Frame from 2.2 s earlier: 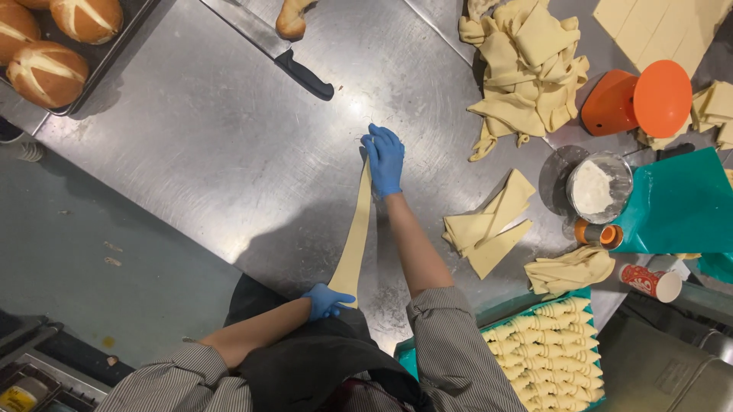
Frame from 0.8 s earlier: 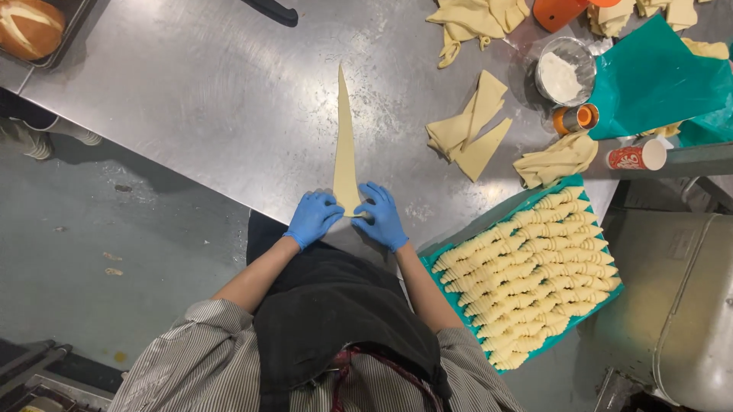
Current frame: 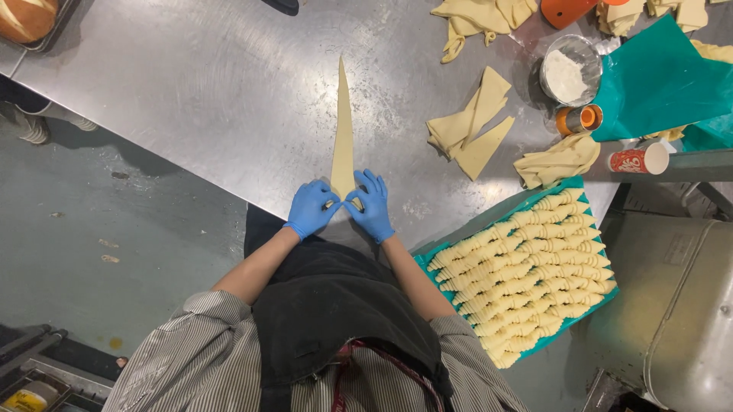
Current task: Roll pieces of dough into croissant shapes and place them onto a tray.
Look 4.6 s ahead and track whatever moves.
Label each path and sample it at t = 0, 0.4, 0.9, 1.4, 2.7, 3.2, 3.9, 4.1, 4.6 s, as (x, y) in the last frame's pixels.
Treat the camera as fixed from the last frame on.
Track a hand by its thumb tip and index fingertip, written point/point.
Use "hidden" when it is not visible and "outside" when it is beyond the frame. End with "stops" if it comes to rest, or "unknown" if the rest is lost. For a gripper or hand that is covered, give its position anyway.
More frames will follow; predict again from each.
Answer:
pale croissant dough piece: (342, 147) (343, 148) (340, 147) (342, 143) (342, 139) (340, 131) (338, 126) (339, 130) (361, 158)
left hand: (341, 205)/(336, 200) (330, 208)/(328, 200) (333, 206)/(332, 203) (340, 203)/(334, 199) (335, 218)/(343, 191) (346, 198)/(345, 169) (340, 180)/(346, 160) (340, 163)/(346, 148) (360, 154)/(366, 150)
right hand: (344, 202)/(348, 198) (354, 211)/(361, 202) (350, 202)/(359, 198) (347, 198)/(358, 195) (351, 217)/(346, 195) (348, 189)/(345, 171) (359, 172)/(358, 161) (364, 173)/(365, 159) (376, 159)/(378, 136)

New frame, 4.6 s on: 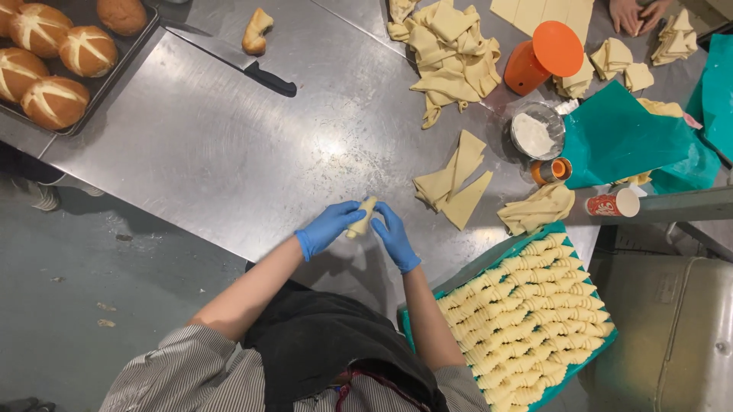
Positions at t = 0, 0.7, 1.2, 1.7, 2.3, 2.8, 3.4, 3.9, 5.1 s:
pale croissant dough piece: (361, 217) (372, 249) (380, 255) (373, 254) (372, 256) (372, 256) (373, 255) (371, 254) (365, 246)
left hand: (360, 213)/(365, 209) (363, 241)/(376, 234) (375, 257)/(385, 241) (366, 253)/(376, 238) (368, 255)/(377, 240) (371, 256)/(381, 243) (367, 255)/(377, 240) (374, 260)/(383, 240) (362, 253)/(370, 235)
right hand: (375, 217)/(375, 197) (397, 258)/(405, 263) (397, 259)/(404, 264) (396, 261)/(403, 263) (396, 263)/(401, 264) (397, 262)/(404, 261) (400, 263)/(403, 259) (399, 257)/(402, 256) (395, 255)/(391, 248)

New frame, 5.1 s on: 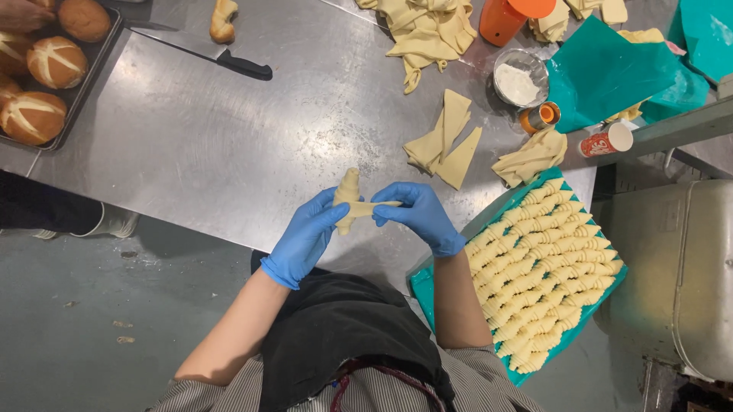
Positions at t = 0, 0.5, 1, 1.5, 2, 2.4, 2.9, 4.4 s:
pale croissant dough piece: (348, 203) (333, 203) (331, 203) (332, 202) (380, 230) (441, 266) (446, 274) (435, 293)
left hand: (344, 208)/(352, 192) (333, 210)/(341, 196) (326, 207)/(334, 193) (324, 205)/(335, 190) (363, 219)/(386, 221) (362, 213)/(366, 227) (371, 224)/(373, 235) (353, 235)/(342, 244)
right hand: (379, 208)/(375, 201) (364, 207)/(357, 199) (357, 203)/(351, 195) (354, 205)/(348, 199) (382, 237)/(370, 202) (446, 261)/(448, 256) (442, 270)/(459, 272) (454, 173)/(462, 183)

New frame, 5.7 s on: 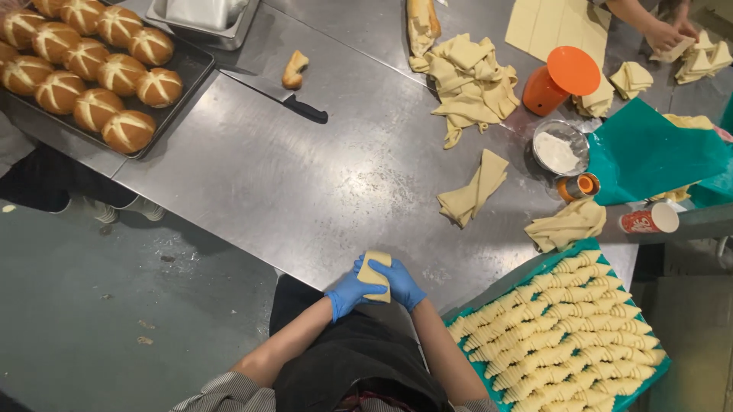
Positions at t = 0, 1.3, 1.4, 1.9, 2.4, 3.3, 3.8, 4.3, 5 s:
pale croissant dough piece: (376, 276) (364, 271) (363, 269) (364, 248) (367, 241) (367, 237) (365, 239) (366, 237) (362, 228)
left hand: (384, 289)/(382, 271) (372, 296)/(370, 293) (372, 294)/(369, 293) (368, 294)/(366, 295) (368, 297)/(366, 299) (377, 298)/(372, 301) (379, 292)/(376, 300) (369, 297)/(363, 308) (360, 281)/(359, 276)
right hand: (372, 262)/(363, 257) (362, 253)/(352, 251) (363, 238)/(354, 237) (371, 183)/(363, 184) (376, 169)/(367, 173) (366, 154)/(364, 153) (358, 164)/(362, 152) (392, 229)/(392, 220) (366, 281)/(368, 274)

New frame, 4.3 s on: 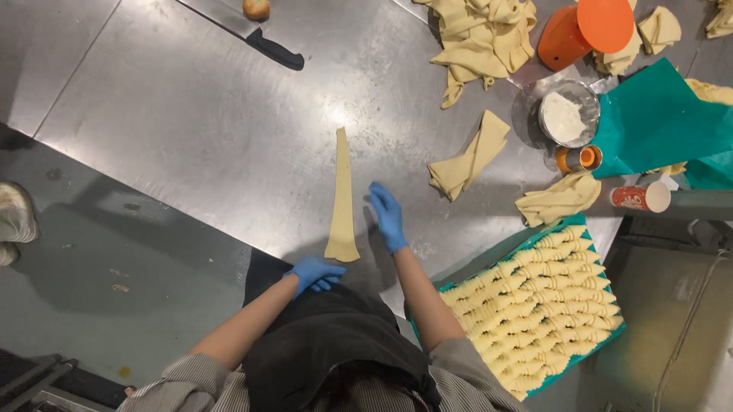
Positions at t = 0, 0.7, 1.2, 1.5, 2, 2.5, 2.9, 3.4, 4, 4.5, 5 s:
pale croissant dough piece: (342, 206) (339, 198) (338, 202) (339, 201) (339, 201) (338, 200) (342, 195) (339, 198) (341, 186) (345, 190) (367, 224)
left hand: (344, 269)/(337, 279) (335, 254)/(333, 249) (326, 253)/(326, 250) (331, 255)/(326, 249) (339, 249)/(331, 243) (326, 278)/(337, 253) (339, 265)/(345, 239) (341, 262)/(346, 241) (342, 219)/(345, 209) (354, 216)/(348, 211) (357, 214)/(370, 211)
right hand: (372, 198)/(372, 188) (341, 253)/(344, 246) (349, 250)/(354, 245) (343, 250)/(355, 246) (342, 247)/(349, 244) (347, 274)/(343, 250) (348, 259)/(346, 232) (349, 244)/(350, 226) (363, 237)/(370, 219) (366, 228)/(373, 210) (372, 228)/(371, 230)

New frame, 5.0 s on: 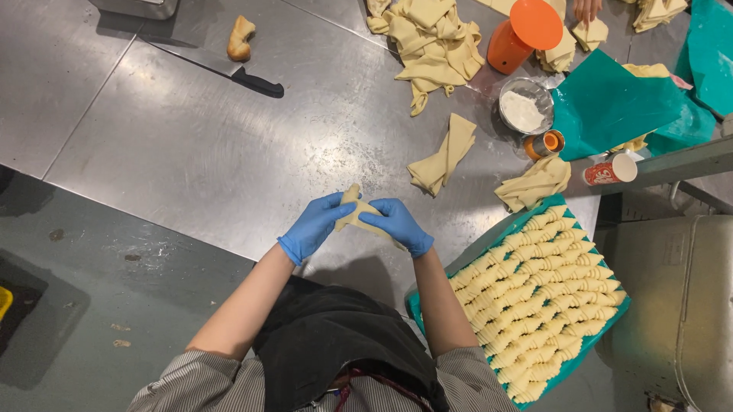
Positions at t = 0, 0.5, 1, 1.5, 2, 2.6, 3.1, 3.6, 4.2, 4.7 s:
pale croissant dough piece: (359, 213) (366, 222) (377, 230) (384, 233) (380, 230) (379, 234) (380, 234) (377, 227) (375, 227) (371, 225)
left hand: (347, 202)/(359, 201) (361, 219)/(367, 209) (374, 226)/(379, 216) (380, 234)/(387, 222) (376, 227)/(381, 217) (377, 233)/(383, 224) (383, 235)/(390, 221) (373, 225)/(381, 214) stops
right hand: (363, 215)/(362, 219) (386, 227)/(397, 233) (394, 235)/(404, 240) (404, 237)/(410, 239) (406, 237)/(412, 237) (415, 236)/(418, 238) (411, 236)/(410, 233) (415, 232)/(411, 225) (413, 232)/(410, 223) (399, 232)/(396, 223)

